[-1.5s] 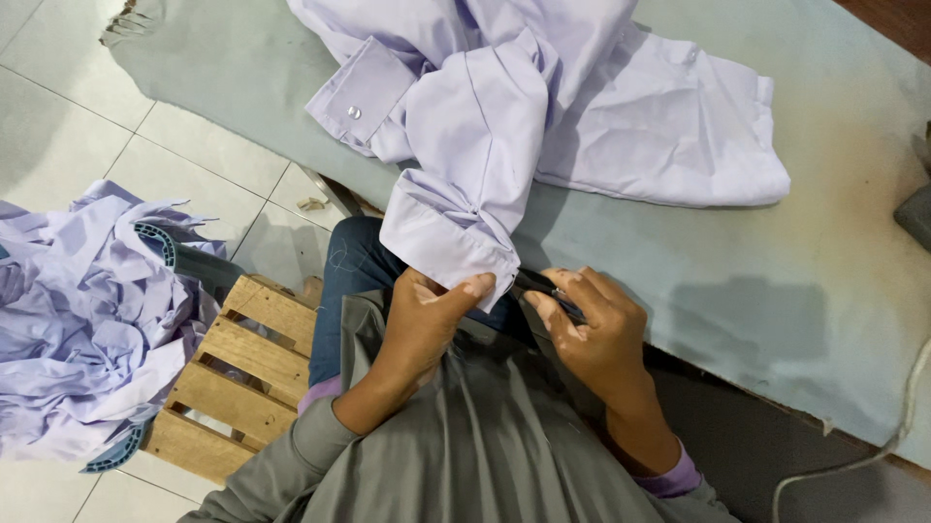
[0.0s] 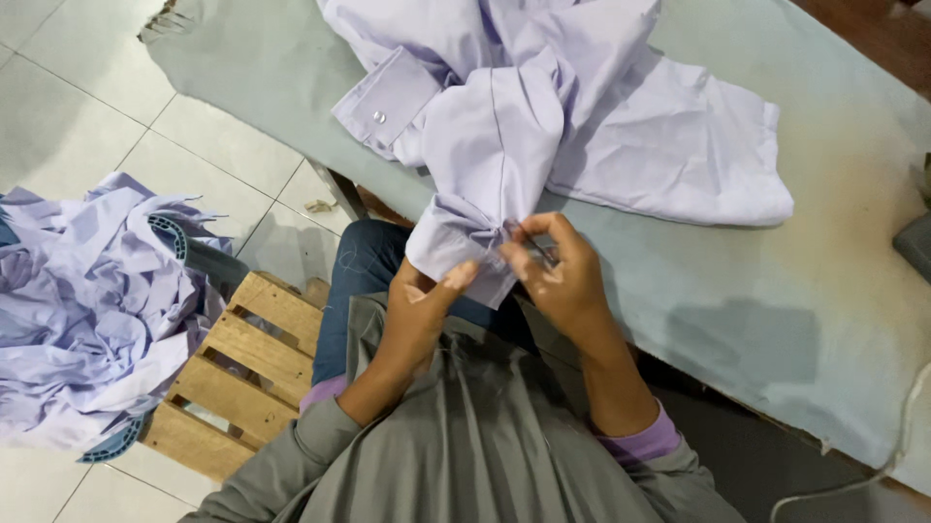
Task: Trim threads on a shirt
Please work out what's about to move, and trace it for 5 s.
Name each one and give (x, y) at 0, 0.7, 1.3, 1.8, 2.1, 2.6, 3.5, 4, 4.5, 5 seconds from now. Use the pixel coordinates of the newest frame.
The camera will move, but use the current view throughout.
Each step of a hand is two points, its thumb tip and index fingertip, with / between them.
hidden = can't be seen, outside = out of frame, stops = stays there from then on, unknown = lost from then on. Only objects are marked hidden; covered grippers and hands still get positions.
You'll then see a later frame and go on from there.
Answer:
lavender long-sleeved shirt: (516, 116) (521, 117) (528, 112) (527, 117) (531, 113) (533, 112) (536, 112) (525, 113) stops
black thread snips: (543, 256) (575, 247) (586, 240) (572, 265) (579, 269) (580, 252) (527, 279) (567, 255) (575, 247) (573, 259)
left hand: (481, 264)/(459, 230) (512, 270)/(511, 245) (504, 263)/(494, 270) (480, 234)/(483, 244) (497, 242)/(500, 240) (504, 244)/(507, 254) (502, 249)/(503, 254) (376, 247)/(403, 256) (468, 265)/(477, 260) (469, 260)/(485, 260)
right hand: (505, 247)/(518, 229) (536, 244)/(533, 241) (553, 229)/(551, 228) (535, 254)/(531, 251) (540, 259)/(531, 246) (550, 242)/(552, 230) (533, 272)/(507, 284) (531, 249)/(536, 247) (543, 250)/(544, 245) (536, 265)/(539, 273)

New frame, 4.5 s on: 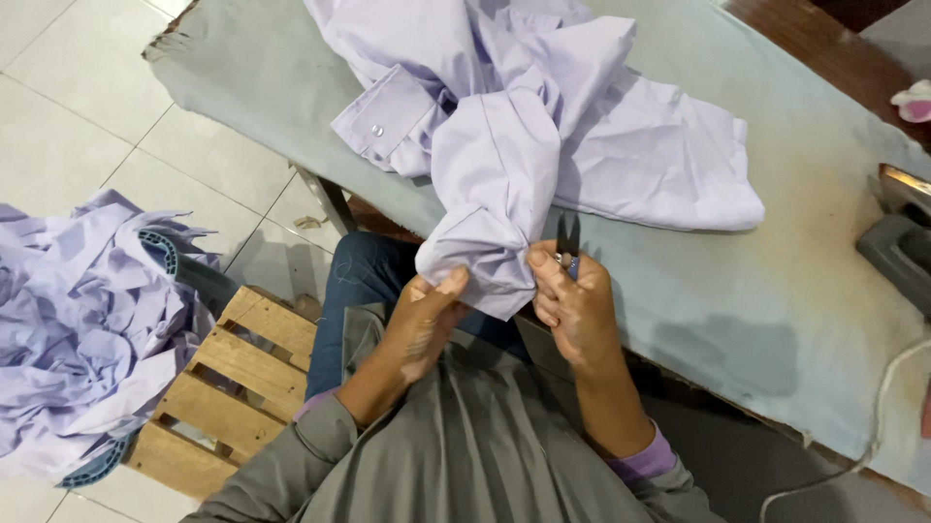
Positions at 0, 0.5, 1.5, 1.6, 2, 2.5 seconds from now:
lavender long-sleeved shirt: (516, 121) (517, 121) (539, 121) (541, 122) (550, 112) (545, 113)
black thread snips: (567, 248) (566, 259) (620, 297) (617, 310) (551, 304) (615, 309)
left hand: (466, 266)/(474, 262) (467, 261)/(481, 262) (556, 288)/(557, 281) (544, 264)/(542, 273) (538, 259)/(536, 274) (531, 266)/(526, 279)
right hand: (537, 252)/(537, 248) (531, 265)/(534, 273) (595, 304)/(564, 302) (626, 300)/(568, 301) (562, 296)/(528, 314) (565, 291)/(588, 263)

